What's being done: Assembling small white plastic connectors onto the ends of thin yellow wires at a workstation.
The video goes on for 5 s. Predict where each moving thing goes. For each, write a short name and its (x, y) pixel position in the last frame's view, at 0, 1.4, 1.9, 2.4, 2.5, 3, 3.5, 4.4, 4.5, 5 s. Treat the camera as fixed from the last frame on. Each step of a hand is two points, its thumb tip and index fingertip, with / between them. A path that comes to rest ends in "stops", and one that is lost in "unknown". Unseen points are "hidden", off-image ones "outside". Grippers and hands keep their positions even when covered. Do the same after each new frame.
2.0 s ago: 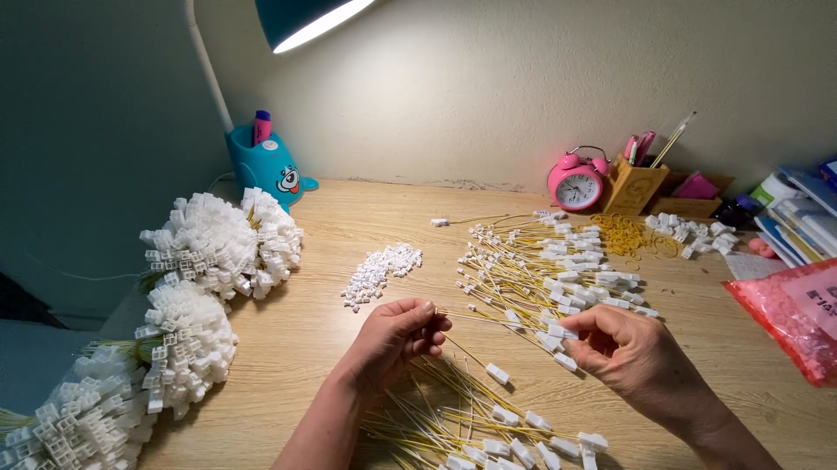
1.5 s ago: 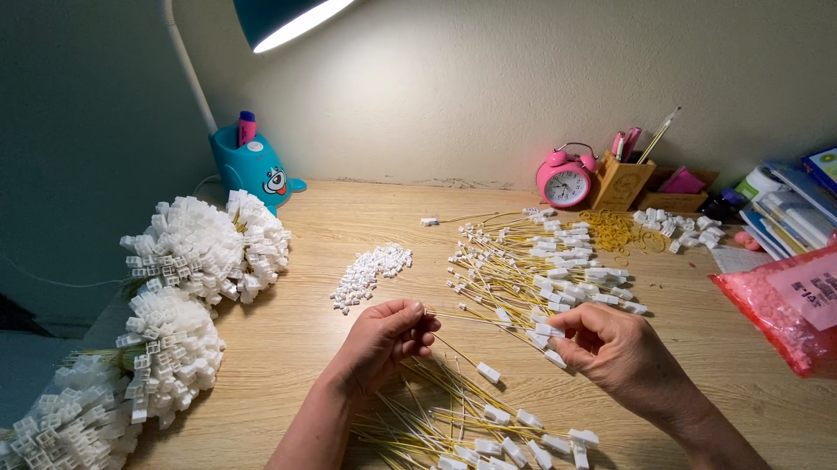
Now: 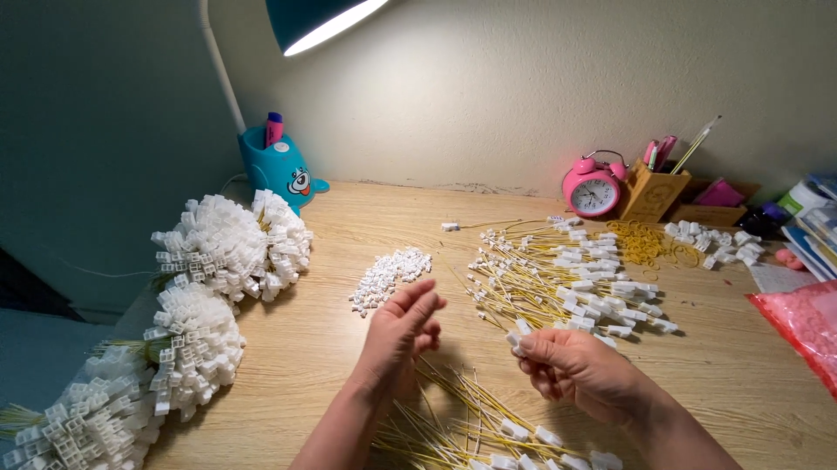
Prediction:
yellow wire pair with white plug: (497, 316) (492, 326) (460, 313) (466, 317) stops
left hand: (435, 300)/(436, 284) (459, 303)/(461, 315) (461, 306)/(464, 315) (465, 313)/(466, 312) (466, 313)/(465, 310) (462, 310)/(461, 317) stops
right hand: (518, 346)/(523, 361) (521, 337)/(517, 329) (464, 313)/(473, 328) (471, 320)/(479, 335) (474, 317)/(481, 332) (473, 316)/(479, 330) (473, 319)/(474, 329) stops

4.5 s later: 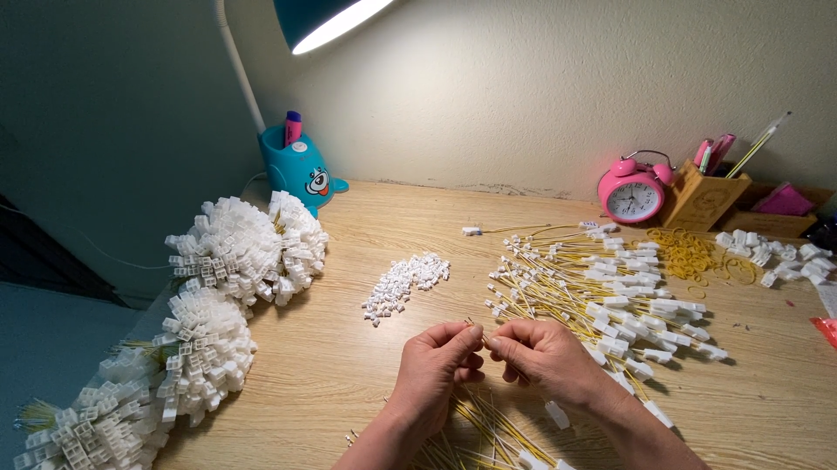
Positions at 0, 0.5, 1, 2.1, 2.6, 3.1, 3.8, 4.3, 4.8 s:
left hand: (481, 328)/(478, 334) (478, 326)/(476, 337) (481, 327)/(478, 335) (400, 306)/(395, 317) (444, 317)/(442, 304) (454, 316)/(452, 321) (454, 321)/(458, 312) (452, 317)/(455, 310) (456, 335)/(462, 322)

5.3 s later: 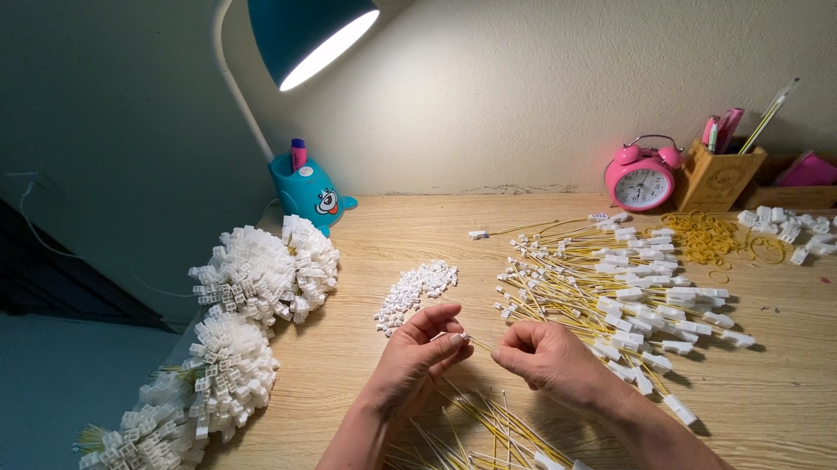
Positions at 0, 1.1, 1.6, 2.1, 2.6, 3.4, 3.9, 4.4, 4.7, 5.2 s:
left hand: (461, 338)/(459, 310) (464, 349)/(464, 322) (465, 350)/(464, 322) (463, 350)/(463, 323) (467, 354)/(467, 327) stops
right hand: (493, 354)/(509, 364) (497, 366)/(509, 377) (496, 366)/(510, 378) (498, 365)/(513, 375) stops

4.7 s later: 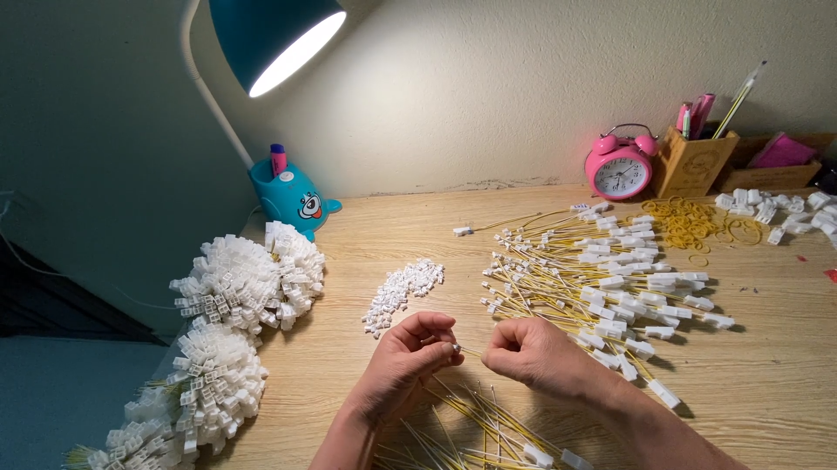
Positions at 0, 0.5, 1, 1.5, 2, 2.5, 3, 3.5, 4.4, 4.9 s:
small white connector: (456, 347) (459, 347) (464, 345) (468, 343) stops
left hand: (454, 351)/(452, 326) (455, 349)/(454, 326) (460, 346)/(457, 325) (462, 340)/(459, 325) (467, 340)/(464, 326) (468, 343)/(465, 328) (470, 346)/(468, 329) (465, 341)/(463, 323) stops

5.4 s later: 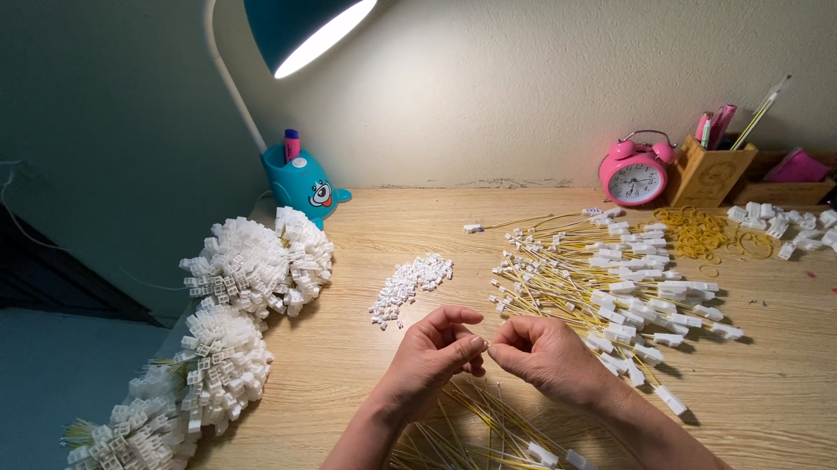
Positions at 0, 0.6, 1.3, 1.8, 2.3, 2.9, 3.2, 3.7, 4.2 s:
yellow wire pair with white plug: (489, 345) (528, 375) (528, 375) (528, 375) (528, 375) hidden hidden hidden hidden
small white connector: (485, 343) (500, 329) (500, 329) (500, 329) (500, 329) hidden hidden hidden hidden
yellow wire pair with white plug: hidden hidden (529, 428) outside (492, 294) (460, 327) (458, 328) (481, 335) (477, 336)
left hand: (482, 343)/(480, 321) (459, 323)/(458, 303) (488, 349)/(494, 339) (488, 352)/(494, 344) (479, 335)/(481, 310) (480, 328)/(487, 336) (478, 329)/(483, 335) (488, 336)/(495, 345) (449, 310)/(451, 325)
right hand: (490, 349)/(503, 362) (537, 327)/(534, 314) (571, 460)/(583, 455) outside (533, 334)/(531, 322) (491, 359)/(492, 337) (506, 341)/(494, 339) (499, 349)/(500, 344) (513, 360)/(517, 364)

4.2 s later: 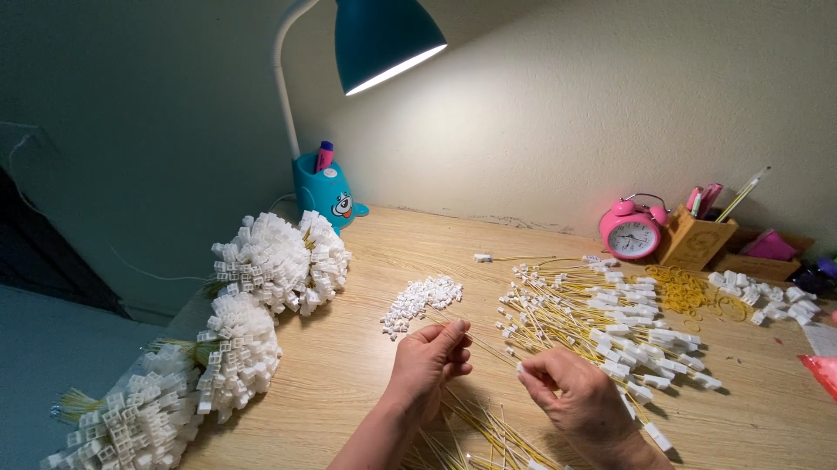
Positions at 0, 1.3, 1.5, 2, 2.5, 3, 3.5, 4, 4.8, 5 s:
left hand: (467, 322)/(466, 336) (484, 339)/(479, 344) (484, 338)/(480, 344) (487, 341)/(480, 347) (486, 338)/(481, 345) (486, 339)/(479, 345) (410, 310)/(413, 300) (416, 341)/(412, 328) (464, 341)/(469, 336) (464, 342)/(472, 337)
right hand: (523, 375)/(527, 379) (490, 350)/(491, 358) (490, 350)/(491, 360) (489, 352)/(493, 363) (490, 350)/(491, 357) (487, 351)/(490, 360) (491, 350)/(494, 359) (488, 356)/(490, 363) (489, 357)/(493, 367) (489, 361)/(495, 370)

